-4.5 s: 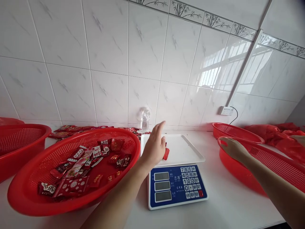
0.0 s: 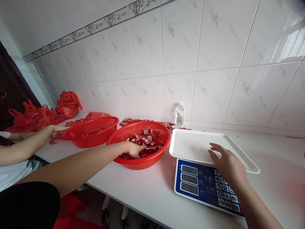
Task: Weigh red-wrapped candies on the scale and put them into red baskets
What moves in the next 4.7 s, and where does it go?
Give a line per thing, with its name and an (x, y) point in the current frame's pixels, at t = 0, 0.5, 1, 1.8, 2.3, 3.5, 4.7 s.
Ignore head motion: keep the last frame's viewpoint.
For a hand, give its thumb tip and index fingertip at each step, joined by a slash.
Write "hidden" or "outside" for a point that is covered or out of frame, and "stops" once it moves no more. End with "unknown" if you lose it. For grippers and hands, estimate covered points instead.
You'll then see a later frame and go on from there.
bunch of red-wrapped candies: hidden hidden (146, 148) (195, 147) stops
red and white candy packet: hidden hidden hidden hidden hidden (158, 128) (189, 142)
left hand: (143, 161)/(148, 147) (141, 149)/(136, 136) (145, 153)/(146, 153) (186, 135)/(185, 131) (140, 153)/(142, 143) (156, 126)/(156, 122) (155, 151)/(152, 149)

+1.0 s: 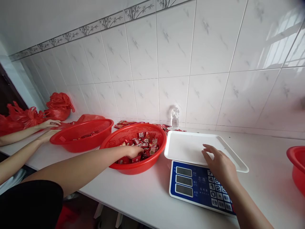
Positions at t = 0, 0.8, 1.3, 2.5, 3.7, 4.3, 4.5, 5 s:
bunch of red-wrapped candies: (142, 151) (190, 149) stops
red and white candy packet: hidden hidden hidden (154, 130) (184, 144) (184, 144) (184, 144) hidden
dark red candy packet: hidden hidden hidden hidden (151, 145) (179, 130) (185, 133) (189, 141)
left hand: (141, 155)/(142, 156) (181, 137)/(180, 133) (135, 156)/(138, 145) (152, 128)/(152, 124) (151, 153)/(148, 151) (184, 130)/(183, 130) (187, 136)/(187, 135) (192, 136)/(188, 135)

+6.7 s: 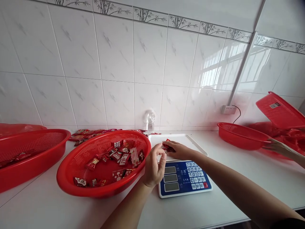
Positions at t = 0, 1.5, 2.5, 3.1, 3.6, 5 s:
bunch of red-wrapped candies: (168, 146) (182, 151) (168, 142) (168, 144) (169, 141) (176, 146)
left hand: (163, 156)/(161, 143) (166, 156)/(166, 144) (165, 156)/(165, 144) (165, 156)/(166, 145) (165, 156)/(166, 145) (169, 158)/(169, 146)
right hand: (167, 154)/(163, 143) (232, 135)/(229, 132) (162, 148)/(160, 141) (163, 146)/(163, 145) (165, 140)/(166, 143) (173, 151)/(174, 148)

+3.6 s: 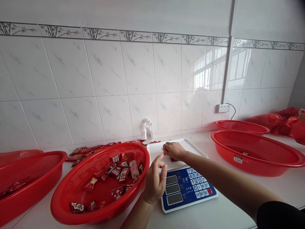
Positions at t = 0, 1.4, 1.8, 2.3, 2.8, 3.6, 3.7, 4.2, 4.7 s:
bunch of red-wrapped candies: (166, 151) (173, 155) (172, 156) (178, 153) (228, 137) hidden hidden hidden hidden
left hand: (164, 167)/(163, 155) (168, 169)/(167, 156) (169, 169)/(168, 156) (170, 169)/(169, 157) (171, 167)/(171, 156) (169, 169)/(168, 159) (168, 170)/(168, 161) (150, 149)/(149, 146) (133, 177)/(123, 168)
right hand: (164, 148)/(166, 151) (173, 159)/(174, 156) (172, 160)/(173, 156) (177, 155)/(176, 153) (225, 137)/(225, 136) (171, 153)/(170, 147) (170, 154)/(167, 149) (174, 162)/(169, 159) (175, 160)/(171, 157)

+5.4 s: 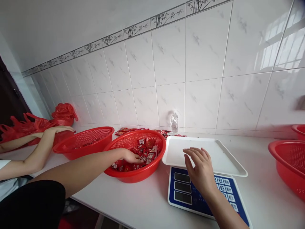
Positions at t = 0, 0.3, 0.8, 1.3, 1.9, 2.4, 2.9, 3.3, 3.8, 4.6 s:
small red-wrapped candy: hidden hidden (139, 153) (164, 132) (191, 149) stops
left hand: (143, 162)/(140, 159) (138, 174)/(143, 164) (136, 159)/(139, 157) (171, 140)/(171, 133) (140, 170)/(146, 158) (139, 161)/(144, 160) (189, 143)/(192, 141) (231, 145)/(234, 145) (176, 135)/(174, 137) (147, 162)/(148, 156)
right hand: (187, 157)/(182, 152) (188, 156)/(184, 152) (188, 156)/(184, 152) (189, 155)/(185, 151) (189, 154)/(185, 151) (184, 158)/(179, 155) (183, 158)/(178, 155) (185, 157)/(178, 152) (183, 157)/(177, 154) (184, 158)/(180, 155)

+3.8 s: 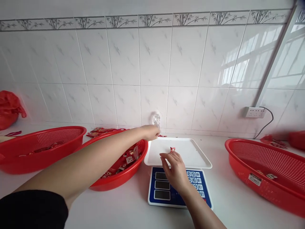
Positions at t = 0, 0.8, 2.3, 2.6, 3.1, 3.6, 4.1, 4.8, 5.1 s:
handful of red candy packets: hidden hidden (131, 159) (128, 145) (169, 158) stops
handful of red and gold candy packets: hidden hidden hidden hidden hidden hidden (134, 158) (134, 138) (154, 130)
left hand: (158, 137)/(157, 139) (127, 166)/(128, 160) (134, 165)/(136, 163) (128, 150)/(136, 144) (157, 146)/(158, 138) unknown
right hand: (164, 158)/(159, 156) (165, 159)/(161, 157) (166, 158)/(161, 156) (166, 157)/(162, 155) (181, 149)/(179, 146) (178, 151)/(176, 149) (176, 152)/(175, 150) (177, 152)/(174, 149) (180, 149)/(178, 147)

